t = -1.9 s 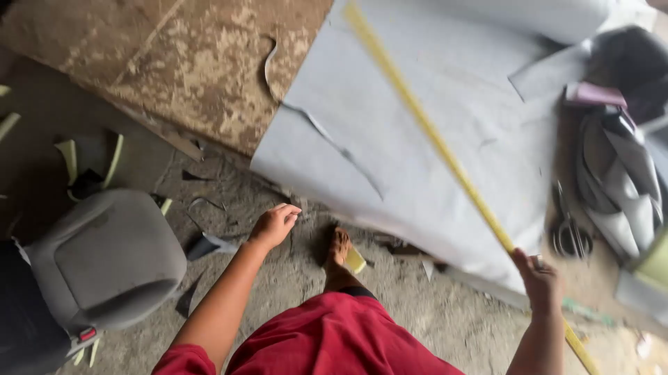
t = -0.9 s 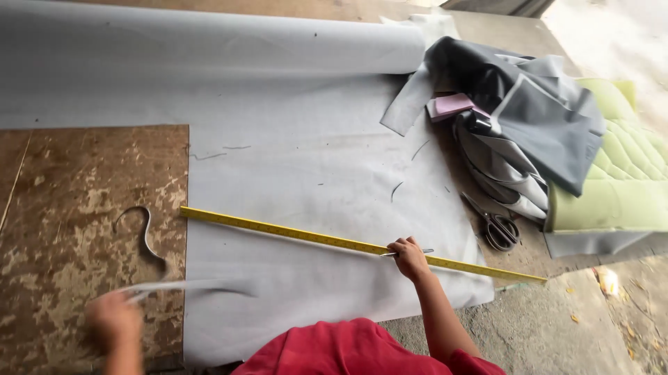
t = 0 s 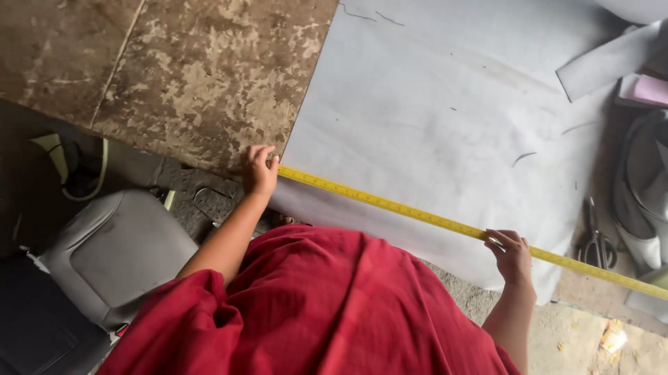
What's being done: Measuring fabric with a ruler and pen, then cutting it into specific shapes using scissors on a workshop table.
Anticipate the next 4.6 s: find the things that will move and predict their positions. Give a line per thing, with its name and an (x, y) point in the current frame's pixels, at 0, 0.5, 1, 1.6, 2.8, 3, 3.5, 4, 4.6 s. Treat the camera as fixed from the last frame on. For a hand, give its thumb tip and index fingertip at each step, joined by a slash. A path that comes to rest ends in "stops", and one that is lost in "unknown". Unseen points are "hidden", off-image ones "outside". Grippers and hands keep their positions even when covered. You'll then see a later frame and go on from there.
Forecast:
long yellow ruler: (475, 233) (461, 224) (462, 221) (461, 220) (447, 214) (442, 215) (452, 220) stops
black pen: (501, 245) (500, 241) (455, 201) (440, 201) (413, 212) (411, 213) (416, 209) (438, 206) (399, 189)
left hand: (276, 157)/(274, 148) (283, 171)/(277, 157) stops
right hand: (484, 241)/(486, 230) (479, 234)/(483, 222) (456, 195)/(456, 176) (426, 190)/(421, 191) (399, 208)/(404, 201) (404, 204)/(403, 204) (408, 197)/(405, 196) (413, 192)/(412, 189) (373, 186)/(371, 183)

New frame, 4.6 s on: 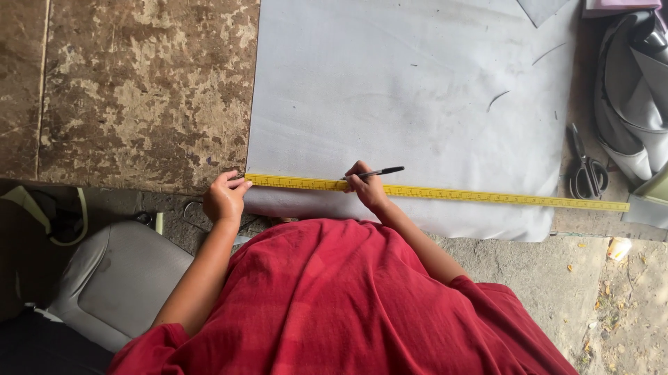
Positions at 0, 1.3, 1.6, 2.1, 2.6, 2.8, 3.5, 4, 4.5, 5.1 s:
long yellow ruler: (438, 194) (438, 194) (438, 194) (438, 195) (439, 196) (438, 195) (438, 194) (445, 196) (458, 193) (484, 69)
black pen: (374, 173) (370, 175) (367, 174) (370, 176) (366, 173) (366, 176) (462, 186) (453, 182) (496, 217) (513, 99)
left hand: (249, 183)/(237, 174) (250, 184)/(240, 178) (250, 184)/(239, 178) (250, 185)/(240, 180) (250, 185)/(240, 180) (251, 185)/(240, 180) (249, 185)/(237, 177) (248, 186)/(236, 178) (258, 172)/(251, 166) (266, 49)/(264, 41)
right hand: (348, 176)/(345, 173) (345, 173)/(342, 169) (345, 173)/(342, 172) (346, 174)/(344, 174) (345, 176)/(342, 176) (346, 176)/(342, 176) (434, 179)/(432, 177) (431, 180)/(428, 180) (481, 199)/(486, 190) (502, 89)/(504, 77)

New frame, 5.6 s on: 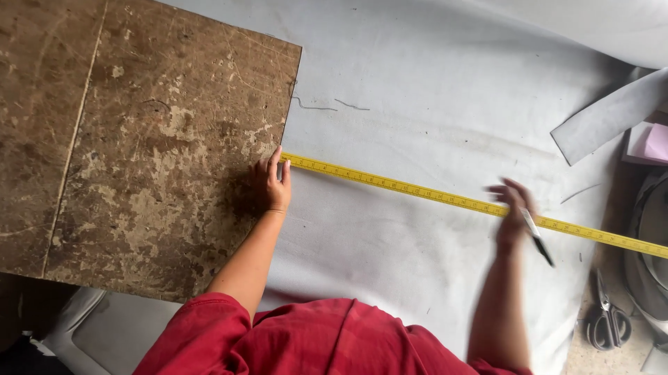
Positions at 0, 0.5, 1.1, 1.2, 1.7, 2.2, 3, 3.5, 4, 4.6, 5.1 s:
long yellow ruler: (491, 209) (495, 210) (501, 211) (497, 210) (494, 208) (487, 208) (576, 360) outside (614, 368) (619, 370) (623, 374)
black pen: (534, 234) (411, 175) (466, 187) (478, 193) (500, 198) (502, 195) outside outside (612, 370) (623, 369) (574, 339)
left hand: (285, 160)/(280, 147) (282, 158)/(278, 146) (281, 158)/(277, 147) (281, 158)/(278, 148) (281, 157)/(279, 147) (282, 155)/(280, 146) (375, 293)/(383, 284) (463, 349)/(474, 334) (459, 345)/(466, 324) stops
right hand: (498, 189)/(496, 181) (386, 167)/(382, 167) (436, 175)/(431, 173) (450, 182)/(446, 180) (472, 187)/(467, 185) (482, 188)/(475, 186) (573, 350)/(577, 349) outside/(642, 365) (605, 356)/(616, 347) (592, 347)/(590, 340) (552, 328)/(549, 325)

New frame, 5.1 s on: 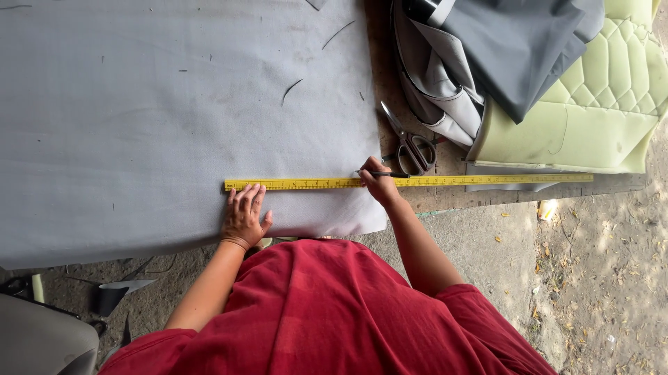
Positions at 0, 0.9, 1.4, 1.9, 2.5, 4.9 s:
long yellow ruler: (413, 181) (405, 176) (412, 169) (400, 178) (408, 148) (399, 142)
black pen: (382, 174) (437, 193) (449, 192) (436, 198) (442, 166) (405, 168)
large light gray fabric sheet: (179, 85) (176, 80) (170, 99) (165, 117) stops
left hand: (271, 210)/(265, 184) (265, 223)/(283, 209) unknown
right hand: (361, 172)/(359, 171) (426, 187)/(433, 167) (442, 176)/(446, 165) (431, 185)/(432, 174) (439, 149)/(438, 140) (403, 143)/(401, 140)

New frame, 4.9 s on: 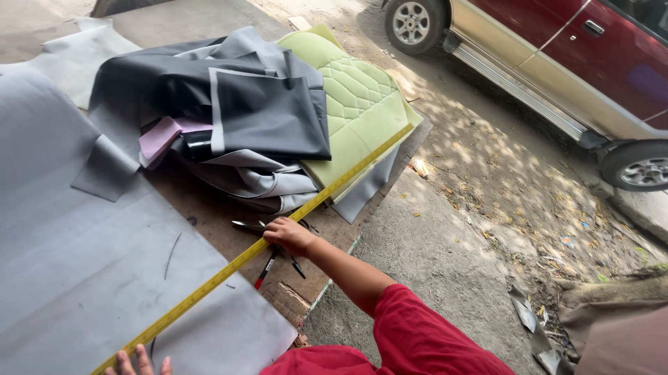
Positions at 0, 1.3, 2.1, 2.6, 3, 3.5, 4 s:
long yellow ruler: (266, 242) (245, 208) (241, 209) (232, 213) (231, 214) (225, 213) (231, 205)
black pen: (288, 254) (246, 233) (240, 239) (201, 224) (192, 229) (190, 235) (115, 164)
left hand: (170, 356)/(133, 337) (122, 340)/(80, 341) (117, 343)/(85, 336) (117, 342)/(85, 333) (115, 343)/(83, 335) (110, 343)/(76, 336) (103, 342)/(69, 337)
right hand: (269, 241)/(266, 240) (234, 226)/(230, 226) (228, 231)/(225, 229) (185, 241)/(181, 242) (182, 243)/(181, 246) (176, 233)/(174, 232) (102, 175)/(107, 147)

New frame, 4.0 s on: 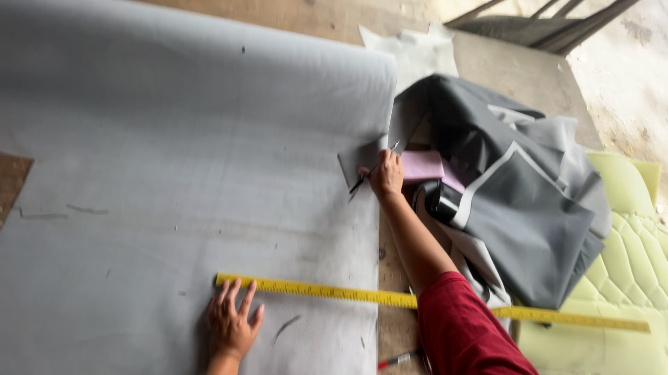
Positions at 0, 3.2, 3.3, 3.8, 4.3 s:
long yellow ruler: (433, 304) outside outside outside outside
black pen: (373, 170) outside outside outside outside
large light gray fabric sheet: (179, 297) (269, 265) (257, 264) (228, 280) (206, 288)
left hand: (263, 305)/(254, 282) outside/(291, 343) outside/(294, 327) outside/(291, 355) outside/(292, 359)
right hand: (358, 170)/(381, 155) outside outside outside outside

